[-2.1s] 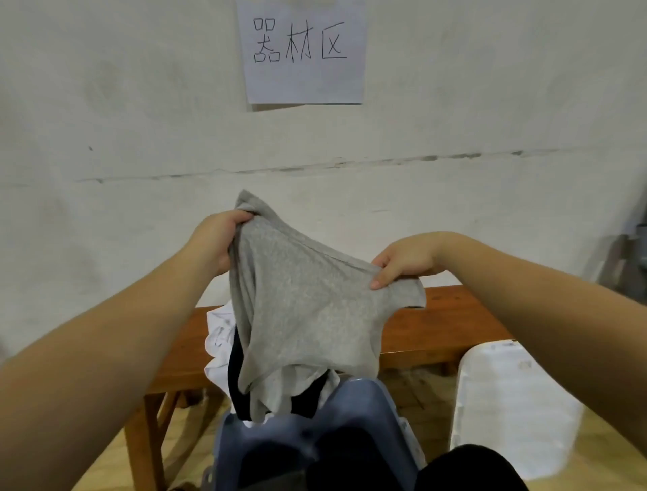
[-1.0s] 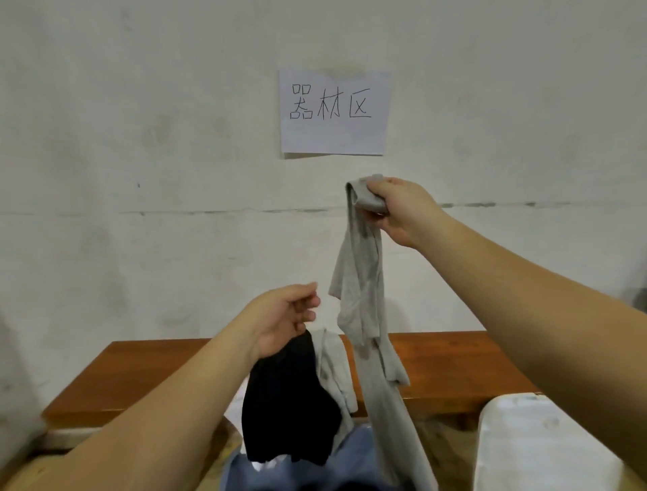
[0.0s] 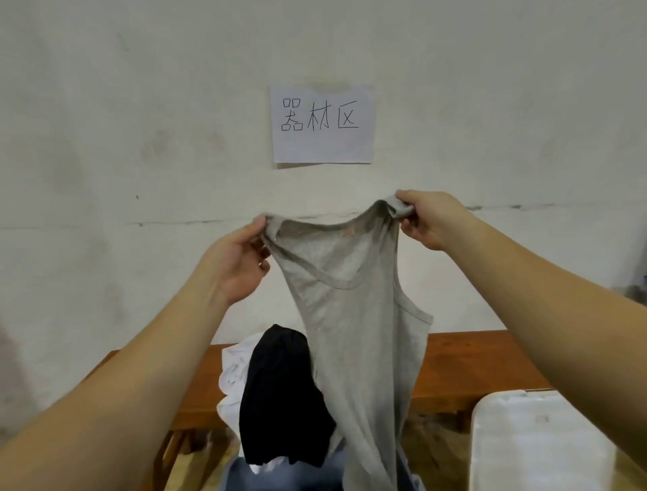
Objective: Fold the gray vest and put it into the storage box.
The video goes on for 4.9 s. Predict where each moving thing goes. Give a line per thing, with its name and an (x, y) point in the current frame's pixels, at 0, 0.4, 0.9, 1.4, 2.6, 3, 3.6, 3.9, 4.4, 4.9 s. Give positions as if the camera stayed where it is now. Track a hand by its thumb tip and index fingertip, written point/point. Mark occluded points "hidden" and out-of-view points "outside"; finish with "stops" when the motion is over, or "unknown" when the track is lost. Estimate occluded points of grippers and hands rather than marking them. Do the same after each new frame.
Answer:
gray vest: (359, 339) (339, 360) (317, 368) (306, 382) (312, 395) (314, 397) (325, 379) (335, 372) (308, 399) (296, 388)
left hand: (269, 223)/(267, 226) (256, 209)/(257, 204) (275, 211)/(278, 210) (298, 244)/(303, 246) (260, 253)/(263, 253) (286, 269)/(292, 271) (305, 391)/(304, 370) (324, 381)/(309, 365) (248, 346)/(251, 347) (174, 318)/(177, 324)
right hand: (395, 195)/(395, 198) (400, 213)/(382, 193) (355, 211)/(359, 224) (307, 236)/(307, 244) (325, 317)/(310, 319) (315, 332)/(298, 339) (335, 293)/(316, 299) (340, 291)/(323, 295) (365, 297)/(350, 302) (400, 303)/(396, 312)

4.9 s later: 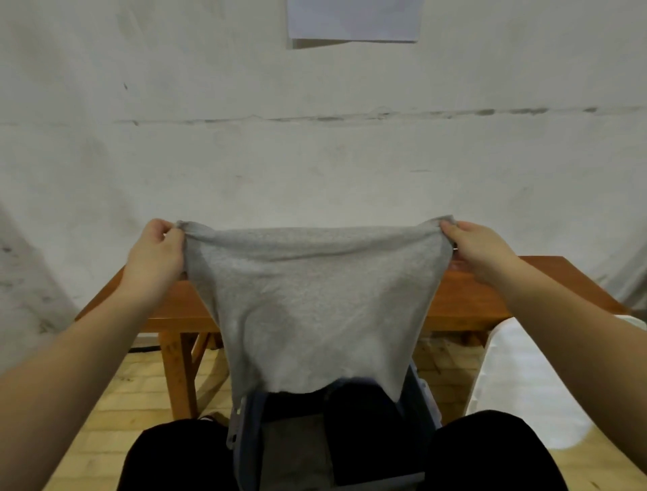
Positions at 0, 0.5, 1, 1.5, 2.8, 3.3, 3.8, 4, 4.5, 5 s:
gray vest: (318, 304) (320, 309) (325, 300) (320, 263) (337, 292) (352, 278) (333, 281) (341, 268) (371, 258) (405, 251)
left hand: (180, 225)/(184, 231) (188, 245)/(204, 242) (199, 227)/(203, 230) (190, 194)/(194, 194) (344, 167)/(325, 157) (304, 267)/(298, 261) (287, 208)/(288, 205) (287, 188)/(297, 184) (315, 181)/(325, 181) (373, 184)/(375, 181)
right hand: (440, 220)/(434, 229) (448, 234)/(437, 234) (445, 224)/(441, 225) (447, 189)/(441, 186) (331, 193)/(320, 179) (347, 191)/(363, 179) (389, 222)/(395, 223) (397, 207)/(401, 203) (428, 200)/(421, 192) (447, 188)/(443, 187)

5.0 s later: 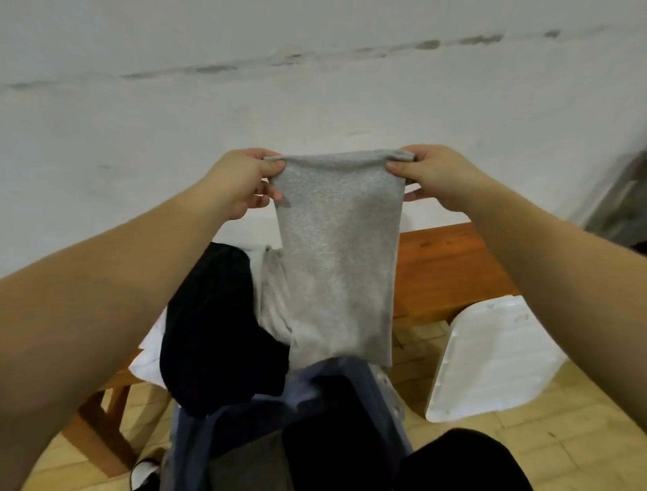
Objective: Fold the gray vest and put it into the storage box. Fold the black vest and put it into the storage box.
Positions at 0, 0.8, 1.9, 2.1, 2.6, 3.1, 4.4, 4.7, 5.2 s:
gray vest: (339, 258) (335, 264) (351, 306) (355, 320) (358, 411) (332, 447) (312, 451) (314, 469) (314, 469)
left hand: (282, 166)/(285, 161) (301, 223)/(307, 221) (325, 325)/(326, 317) (329, 346)/(332, 334) (325, 431)/(335, 431) (296, 459)/(304, 454) (281, 456)/(285, 466) (233, 406)/(235, 401) (212, 339)/(200, 314)
right hand: (385, 163)/(381, 162) (382, 220)/(376, 216) (393, 325)/(393, 325) (393, 327)/(387, 324) (401, 403)/(402, 411) (359, 420)/(364, 422) (323, 439)/(324, 444) (282, 374)/(275, 372) (248, 331)/(249, 318)

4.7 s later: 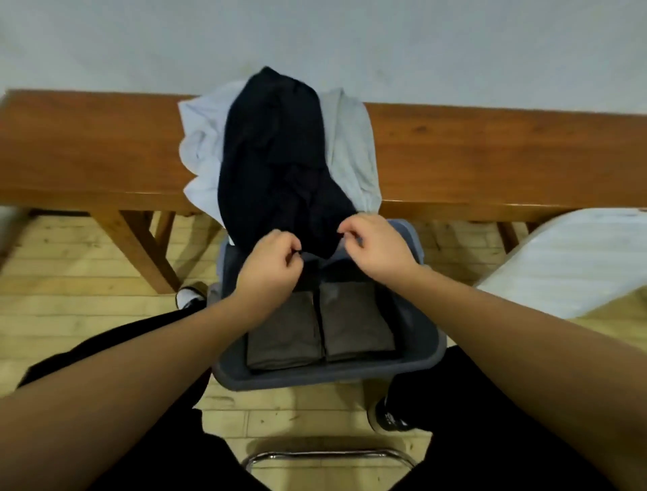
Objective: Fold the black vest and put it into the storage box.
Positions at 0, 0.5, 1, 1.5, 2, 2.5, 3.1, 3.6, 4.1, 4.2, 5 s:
black vest: (280, 167) (286, 162) (315, 160) (379, 24) outside (332, 67) (314, 90) (274, 82) (254, 80) (257, 119) (326, 241)
left hand: (294, 251)/(296, 247) (280, 177)/(268, 145) (291, 43)/(299, 46) outside unknown
right hand: (348, 233)/(340, 230) (321, 178)/(321, 166) outside outside outside unknown

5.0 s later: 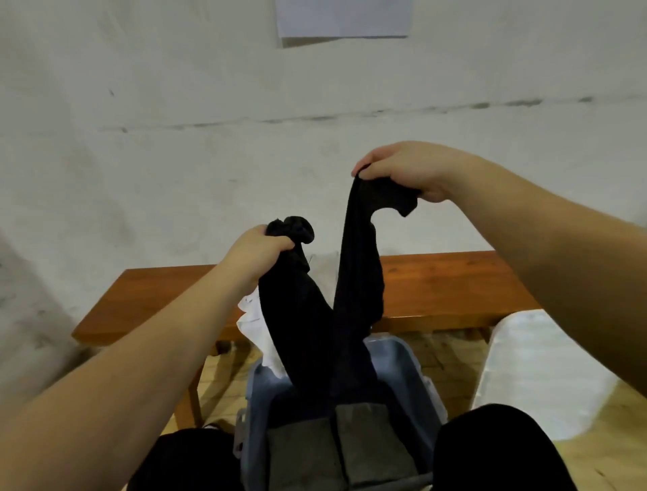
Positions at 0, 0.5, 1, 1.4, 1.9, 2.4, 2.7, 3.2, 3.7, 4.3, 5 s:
black vest: (334, 329) (341, 303) (370, 265) (347, 265) (350, 280) (352, 286) (343, 289) (305, 322) (285, 324) (319, 310) (340, 311)
left hand: (293, 241)/(290, 237) (390, 238)/(348, 213) (252, 191)/(263, 185) (215, 135)/(221, 137) (243, 128)/(253, 120) (251, 148)/(255, 155) (303, 139)/(286, 139) (297, 175)/(290, 179) (240, 173)/(233, 179) (293, 193)/(301, 192) (321, 327)/(314, 305)
right hand: (362, 174)/(352, 176) (346, 98)/(328, 87) (423, 122)/(400, 73) (418, 79)/(437, 96) (419, 124)/(418, 122) (423, 126)/(412, 123) (370, 127)/(372, 138) (329, 259)/(312, 246) (345, 318)/(347, 326) (310, 276)/(303, 274) (349, 222)/(342, 219)

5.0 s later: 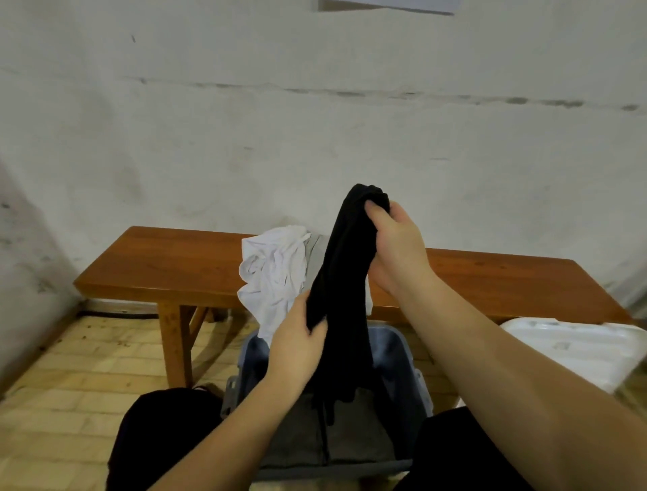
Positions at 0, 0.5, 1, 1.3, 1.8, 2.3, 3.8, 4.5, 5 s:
black vest: (346, 294) (325, 297) (332, 290) (336, 298) (324, 302) (331, 273) (345, 299) (369, 280) (369, 295)
left hand: (324, 307)/(320, 284) (255, 225)/(263, 228) (199, 202)/(207, 212) (198, 219)/(201, 225) (200, 232)/(208, 217) (191, 204)/(200, 210) (357, 186)/(339, 176) (326, 246)/(321, 259) (302, 257)/(306, 262)
right hand: (368, 203)/(361, 200) (428, 215)/(421, 216) (481, 217)/(474, 221) (470, 228)/(469, 234) (456, 250)/(446, 237) (477, 225)/(463, 219) (351, 209)/(352, 192) (379, 199)/(387, 191) (431, 209)/(439, 208)

